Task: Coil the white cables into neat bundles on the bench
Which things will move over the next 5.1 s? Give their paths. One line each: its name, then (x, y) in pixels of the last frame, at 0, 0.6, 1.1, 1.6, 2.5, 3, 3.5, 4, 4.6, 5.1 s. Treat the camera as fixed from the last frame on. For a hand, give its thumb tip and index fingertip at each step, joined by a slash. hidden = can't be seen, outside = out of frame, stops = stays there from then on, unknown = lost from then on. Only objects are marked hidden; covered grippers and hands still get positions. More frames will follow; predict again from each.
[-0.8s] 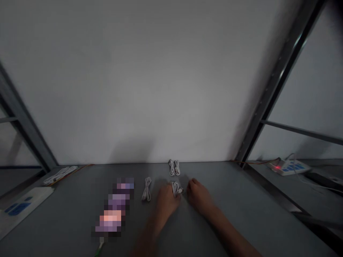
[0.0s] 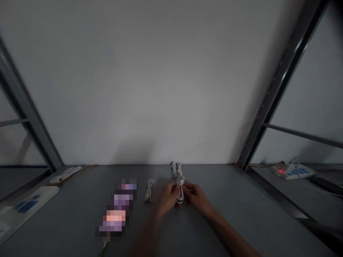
left hand: (180, 184)/(183, 190) (177, 186)/(181, 194) (184, 183)/(183, 187) (182, 185)/(181, 190) (177, 192)/(180, 184) unknown
right hand: (180, 186)/(179, 195) (182, 192)/(180, 194) (184, 187)/(185, 186) (182, 184)/(185, 189) (184, 188)/(180, 188) (184, 188)/(185, 192) (185, 190)/(184, 193) (187, 193)/(183, 194) (185, 189)/(179, 192) (185, 187)/(179, 184)

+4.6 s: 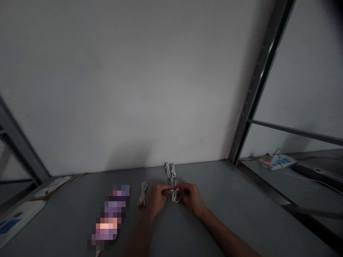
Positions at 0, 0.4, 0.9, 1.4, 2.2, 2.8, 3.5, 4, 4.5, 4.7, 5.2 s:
white cable bundle: (175, 192) (174, 190) (173, 192) (174, 186) (172, 186) (173, 192) (174, 191) (173, 190) (174, 188) (176, 193) (183, 195)
left hand: (170, 190)/(177, 190) (173, 189)/(176, 190) (176, 194)/(172, 186) (176, 193)/(170, 183) (175, 191)/(165, 174) (178, 188)/(178, 186) (177, 195)/(172, 192) (177, 193)/(173, 185) (179, 194)/(177, 178) (180, 192)/(180, 187) (182, 188)/(182, 194)
right hand: (179, 190)/(173, 193) (178, 188)/(173, 186) (175, 191)/(175, 196) (175, 185)/(173, 195) (176, 184)/(175, 189) (175, 188)/(176, 198) (181, 176)/(180, 189) (183, 175)/(177, 185) (177, 183)/(178, 202) (177, 182)/(182, 201) (184, 176)/(180, 189)

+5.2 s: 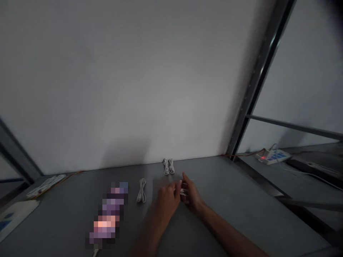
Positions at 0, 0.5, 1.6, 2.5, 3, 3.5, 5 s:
white cable bundle: (182, 191) (180, 190) (183, 188) (181, 177) (181, 178) (178, 177) (176, 177)
left hand: (181, 184)/(181, 190) (179, 178)/(175, 195) (179, 189)/(181, 190) (179, 181)/(181, 184) (179, 180)/(180, 173) (176, 179)/(179, 172) (176, 178)/(175, 174)
right hand: (183, 172)/(179, 185) (182, 176)/(182, 190) (189, 168)/(187, 178) (180, 179)/(180, 181) (179, 179)/(179, 183) (177, 181)/(176, 183) (175, 182)/(177, 185)

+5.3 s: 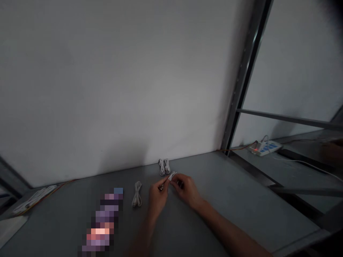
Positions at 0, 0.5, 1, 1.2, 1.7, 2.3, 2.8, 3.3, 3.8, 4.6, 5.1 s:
white cable bundle: (170, 178) (170, 183) (171, 186) (171, 185) (170, 185) (168, 186) (168, 188) (168, 189) (170, 188) (173, 187) (168, 187)
left hand: (170, 178)/(171, 175) (171, 179)/(172, 178) (173, 180)/(173, 182) (173, 180)/(174, 182) (174, 185)/(175, 183) (172, 184)/(174, 184) (173, 185)/(176, 189) (174, 185)/(173, 192) (175, 186)/(176, 187) (171, 190)/(175, 182) (169, 188)/(172, 182)
right hand: (172, 181)/(171, 185) (174, 182)/(171, 186) (175, 183)/(172, 185) (176, 184)/(174, 187) (175, 183)/(175, 186) (173, 182)/(173, 183) (172, 182)/(170, 185) (175, 185)/(171, 190) (177, 183)/(176, 185) (173, 183)/(178, 187) (173, 184)/(171, 185)

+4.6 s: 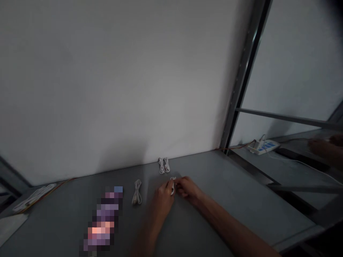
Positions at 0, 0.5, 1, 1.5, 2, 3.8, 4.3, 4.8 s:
white cable bundle: (173, 186) (169, 186) (169, 188) (169, 186) (165, 181) (146, 184) (143, 186) (145, 193)
white cable bundle: (161, 166) (161, 166) (161, 166) (161, 166) (161, 166) (161, 166) (159, 165) (159, 179)
left hand: (171, 189)/(175, 181) (169, 187)/(172, 181) (169, 188)/(173, 182) (169, 187)/(174, 181) (170, 182)/(170, 181) (146, 189)/(149, 191) (142, 187)/(145, 185) (156, 182)/(159, 182)
right hand: (173, 182)/(178, 186) (173, 183)/(171, 184) (174, 185)/(173, 189) (171, 183)/(173, 188) (172, 179)/(174, 185) (171, 179)/(172, 187) (160, 178)/(157, 169) (164, 186)/(161, 182)

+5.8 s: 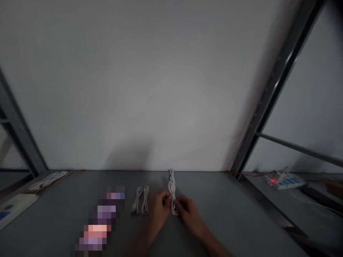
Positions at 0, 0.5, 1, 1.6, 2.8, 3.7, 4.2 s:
white cable bundle: (173, 198) (175, 199) (174, 199) (178, 198) (176, 201) (180, 203) (177, 203)
right hand: (174, 199)/(174, 208) (179, 197)/(174, 197) (175, 201)/(172, 199) (176, 199)/(177, 201) (182, 196)/(181, 192) (179, 200)/(178, 204) (178, 196)/(176, 206)

